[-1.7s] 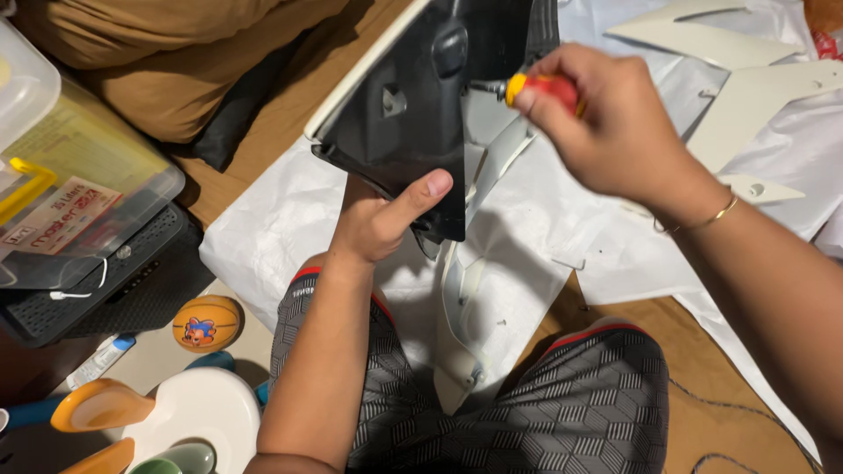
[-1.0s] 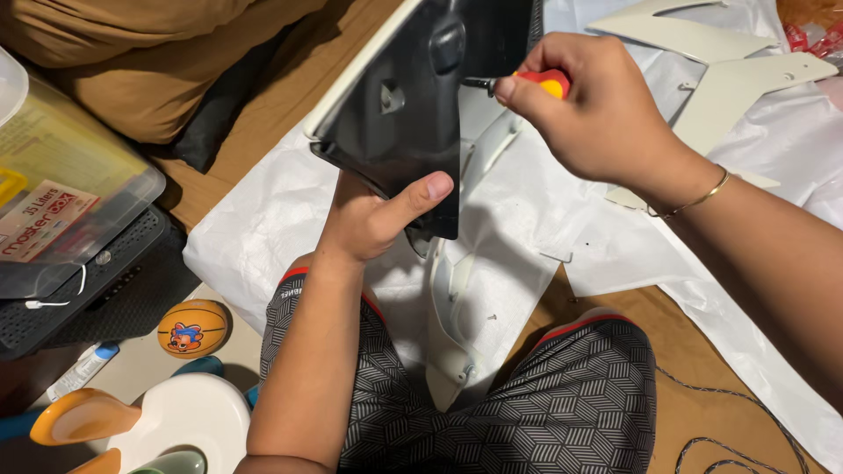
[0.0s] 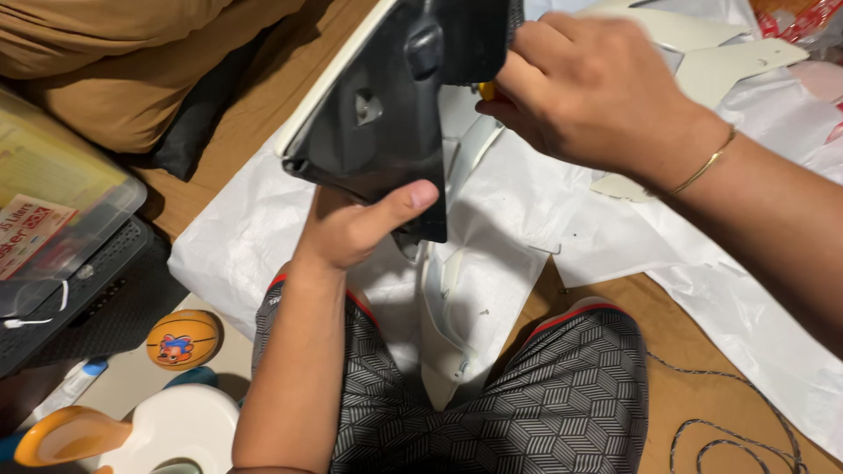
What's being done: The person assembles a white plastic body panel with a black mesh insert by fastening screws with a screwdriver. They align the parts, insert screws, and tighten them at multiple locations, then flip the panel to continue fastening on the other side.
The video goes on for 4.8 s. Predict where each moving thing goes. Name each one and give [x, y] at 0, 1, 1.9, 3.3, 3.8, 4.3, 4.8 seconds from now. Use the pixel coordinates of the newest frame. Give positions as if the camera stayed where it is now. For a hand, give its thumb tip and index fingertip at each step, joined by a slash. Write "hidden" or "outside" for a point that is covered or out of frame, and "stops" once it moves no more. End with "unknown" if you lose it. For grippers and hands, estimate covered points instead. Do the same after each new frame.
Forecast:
stubby red and yellow screwdriver: [490, 91] [494, 89] [499, 95] [513, 101] [534, 95] [510, 106] [521, 117]
right hand: [491, 107]/[528, 86] [483, 82]/[499, 101] [491, 114]/[510, 80] [494, 103]/[510, 115] [496, 102]/[517, 105] [499, 116]/[514, 84] [499, 129]/[513, 94]

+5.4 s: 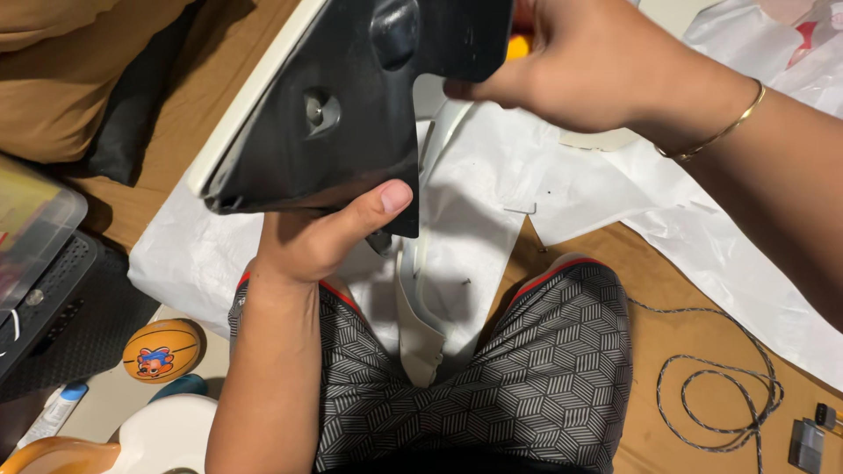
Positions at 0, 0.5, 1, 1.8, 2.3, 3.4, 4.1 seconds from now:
white plastic body panel with black mesh insert: [362, 112] [355, 117] [341, 111] [585, 205] [600, 330] [350, 118] [352, 109]
stubby red and yellow screwdriver: [516, 46] [513, 45] [452, 65] hidden hidden [430, 67] [498, 64]
left hand: [398, 196]/[390, 159] [394, 197]/[385, 157] [377, 180]/[366, 140] [510, 353]/[489, 202] [514, 409]/[509, 349] [391, 200]/[373, 153] [391, 198]/[383, 140]
right hand: [452, 81]/[480, 84] [443, 57]/[464, 72] [436, 77]/[471, 49] [566, 104]/[577, 98] [543, 248]/[549, 232] [445, 82]/[469, 78] [476, 69]/[489, 51]

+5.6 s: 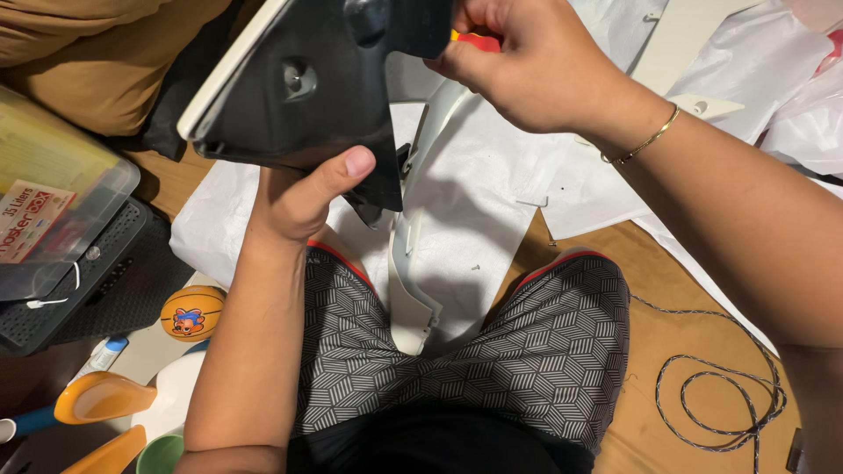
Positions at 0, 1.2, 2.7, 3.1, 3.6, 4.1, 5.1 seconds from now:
white plastic body panel with black mesh insert: [340, 90] [252, 130] [288, 281] [291, 279] [306, 271] [319, 268] [308, 263]
stubby red and yellow screwdriver: [472, 42] outside [182, 222] [185, 231] [185, 230] [201, 227] [205, 219]
left hand: [358, 163]/[356, 110] [280, 278]/[249, 204] [176, 231]/[187, 209] [160, 209]/[204, 185] [179, 205]/[220, 191] [190, 200]/[227, 192] [187, 192]/[230, 191]
right hand: [432, 56]/[454, 65] outside [208, 230]/[157, 226] [210, 237]/[168, 233] [213, 237]/[173, 231] [224, 240]/[193, 223] [225, 235]/[212, 210]

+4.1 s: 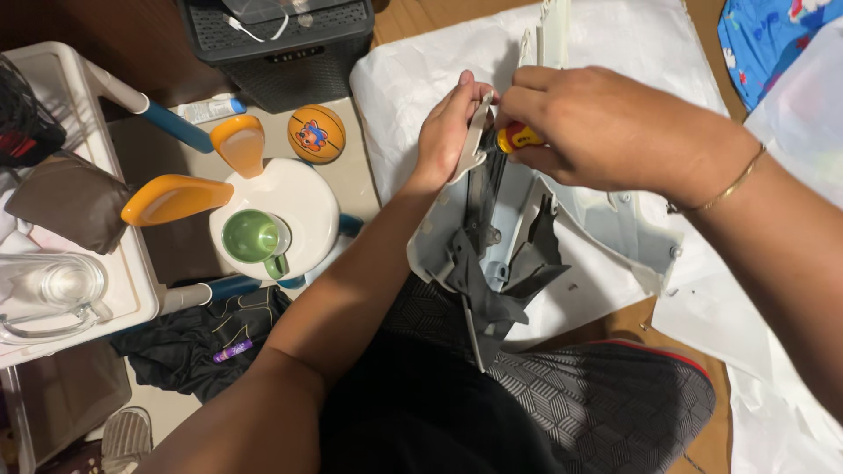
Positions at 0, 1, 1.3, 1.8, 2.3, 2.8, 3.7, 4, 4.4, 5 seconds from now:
white plastic body panel with black mesh insert: [498, 224] [497, 213] [493, 218] [500, 214] [502, 227] [503, 215] [465, 182] [466, 195] [488, 203] [515, 172]
stubby red and yellow screwdriver: [518, 136] [533, 134] [539, 130] [534, 124] [556, 101] [567, 98] [630, 146] [601, 257] [587, 251] [610, 251]
left hand: [461, 76]/[491, 95] [471, 68]/[497, 97] [474, 66]/[500, 96] [475, 60]/[503, 89] [485, 64]/[512, 93] [490, 43]/[518, 76] [466, 30]/[491, 67] [453, 47]/[470, 80] [473, 59]/[529, 101] [621, 209]/[600, 217]
right hand: [524, 163]/[515, 126] [535, 163]/[547, 132] [523, 152]/[538, 127] [545, 153]/[541, 117] [524, 130]/[551, 114] [559, 132]/[560, 94] [614, 169]/[623, 149] [588, 255]/[581, 255] [564, 251]/[570, 247] [586, 252]/[599, 245]

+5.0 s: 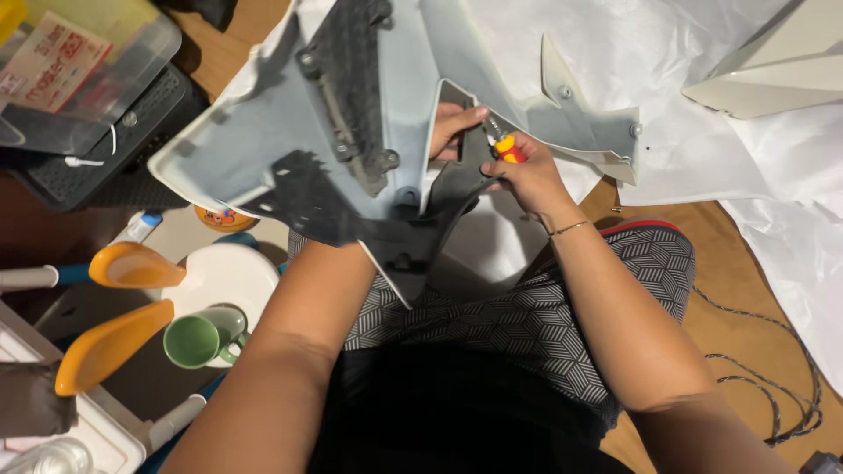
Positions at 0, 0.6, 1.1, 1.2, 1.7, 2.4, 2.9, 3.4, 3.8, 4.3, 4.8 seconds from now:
white plastic body panel with black mesh insert: [369, 138] [295, 123] [288, 126] [288, 125] [312, 133] [334, 152] [338, 159] [341, 163] [346, 170] [338, 162] [335, 153]
stubby red and yellow screwdriver: [506, 149] [536, 149] [579, 181] [582, 190] [510, 114] [479, 98] [482, 109] [488, 104] [486, 112] [494, 116] [488, 108]
left hand: [480, 107]/[478, 124] [458, 96]/[452, 96] [428, 90]/[427, 94] [433, 94]/[433, 94] [459, 119]/[456, 119] [455, 120]/[456, 112] stops
right hand: [485, 164]/[493, 150] [510, 158]/[525, 155] [576, 186]/[580, 181] [587, 199]/[590, 195] [510, 133]/[509, 104] [482, 114]/[470, 86] [484, 121]/[473, 94] [485, 119]/[478, 88] [484, 125]/[486, 102] [476, 121]/[497, 130] [488, 127]/[492, 102]

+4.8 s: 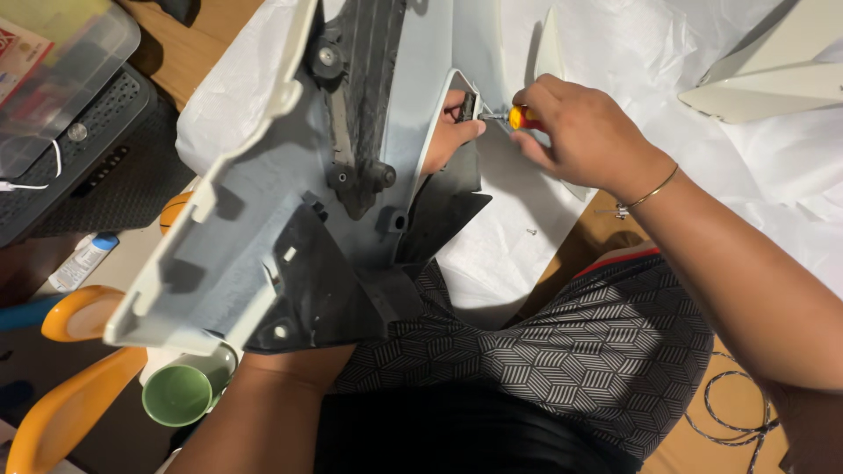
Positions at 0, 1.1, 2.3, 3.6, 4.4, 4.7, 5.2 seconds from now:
white plastic body panel with black mesh insert: [342, 165] [319, 161] [297, 153] [305, 153] [326, 196] [260, 172] [249, 170]
stubby red and yellow screwdriver: [522, 117] [536, 120] [546, 136] [535, 224] stops
left hand: [473, 126]/[471, 119] [487, 130]/[483, 121] [479, 144]/[477, 138] [477, 130]/[477, 125] [515, 161]/[523, 144] [463, 114]/[467, 98] [440, 107]/[441, 99]
right hand: [522, 138]/[527, 110] [509, 112]/[526, 91] [527, 118]/[528, 109] [517, 244]/[519, 228] [564, 242]/[572, 242] [539, 214]/[544, 206] [454, 248]/[454, 250]

